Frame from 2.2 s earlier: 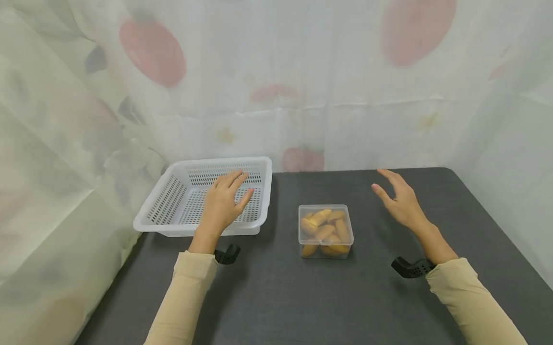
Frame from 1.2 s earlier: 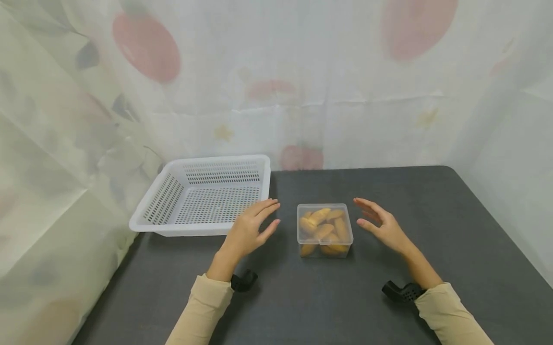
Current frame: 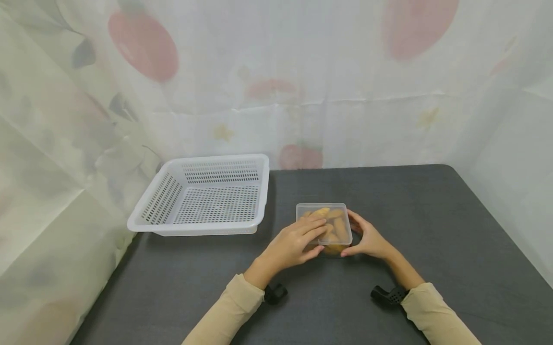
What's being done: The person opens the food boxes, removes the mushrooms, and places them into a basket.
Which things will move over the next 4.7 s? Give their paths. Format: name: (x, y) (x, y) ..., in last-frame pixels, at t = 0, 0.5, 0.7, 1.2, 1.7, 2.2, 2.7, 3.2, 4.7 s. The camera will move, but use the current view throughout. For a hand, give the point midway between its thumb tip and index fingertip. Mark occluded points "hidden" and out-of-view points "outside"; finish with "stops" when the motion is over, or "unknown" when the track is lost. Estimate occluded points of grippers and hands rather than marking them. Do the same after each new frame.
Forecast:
left hand: (320, 239) (321, 238) (322, 238) (321, 238) (322, 237) (322, 236) (321, 236) (323, 236) (317, 225)
right hand: (336, 231) (331, 229) (331, 229) (330, 229) (331, 228) (330, 228) (330, 228) (330, 230) (337, 218)

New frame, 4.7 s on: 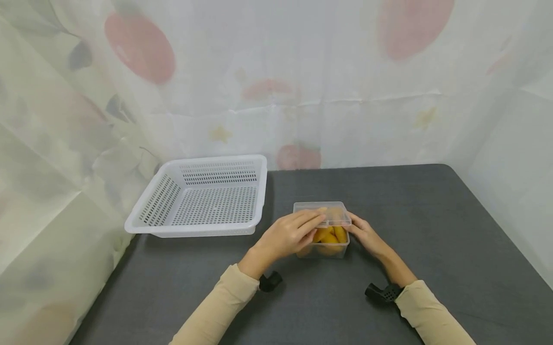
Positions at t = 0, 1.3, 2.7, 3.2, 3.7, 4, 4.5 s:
clear plastic hinged box lid: (323, 214) (322, 212) (321, 199) (320, 195) (319, 190) stops
left hand: (316, 226) (293, 237) (293, 213) (294, 205) (296, 194) (296, 187) (298, 180)

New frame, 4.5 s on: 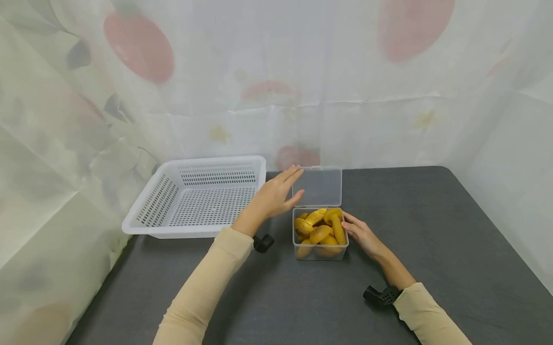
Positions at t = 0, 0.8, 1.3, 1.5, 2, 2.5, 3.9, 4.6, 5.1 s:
yellow mushroom: (336, 224) (336, 224) (336, 224) (336, 224) (336, 224) (336, 224) (337, 219) (319, 206) (295, 201)
left hand: (297, 181) (298, 179) (299, 189) (304, 196) (319, 210) (328, 213) (326, 205) (305, 193) (282, 190)

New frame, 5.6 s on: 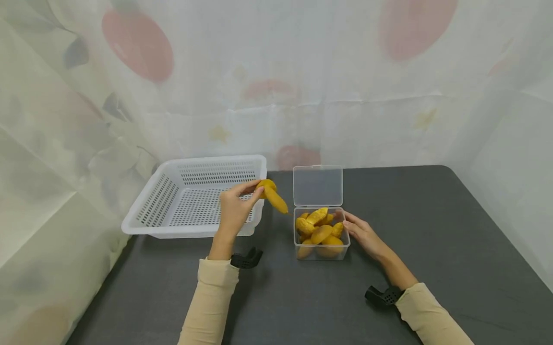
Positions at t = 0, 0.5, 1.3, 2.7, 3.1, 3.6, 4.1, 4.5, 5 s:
yellow mushroom: (273, 196) (248, 194) (239, 212) stops
left hand: (256, 186) (230, 186) (222, 190) (287, 209) (305, 222) (318, 233) stops

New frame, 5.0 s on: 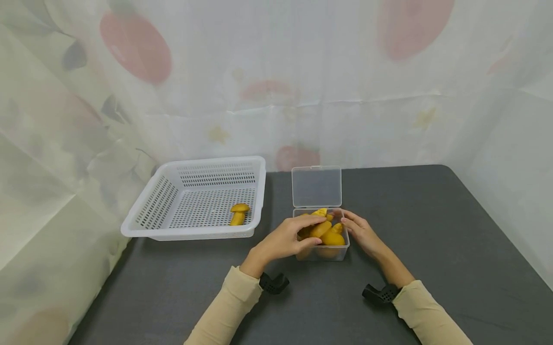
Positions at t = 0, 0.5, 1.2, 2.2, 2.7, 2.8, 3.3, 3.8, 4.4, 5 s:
yellow mushroom: (327, 234) (317, 223) (300, 210) (254, 190) (233, 188) (230, 188) (215, 194) (208, 215) stops
left hand: (318, 234) (306, 221) (285, 209) (238, 191) (218, 189) (215, 189) (202, 192) (213, 192) (229, 191) (248, 196)

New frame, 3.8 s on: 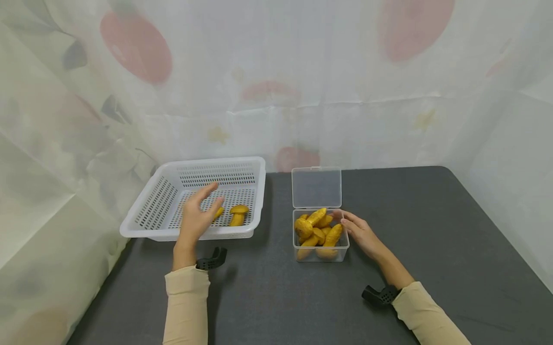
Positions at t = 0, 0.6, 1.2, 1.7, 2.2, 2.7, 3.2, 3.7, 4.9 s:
yellow mushroom: (309, 222) (309, 222) (309, 222) (309, 222) (309, 222) (309, 222) (311, 222) (311, 221) (299, 202)
left hand: (212, 193) (228, 191) (248, 196) (271, 206) (289, 217) (301, 226) (302, 228) (303, 229) (289, 210)

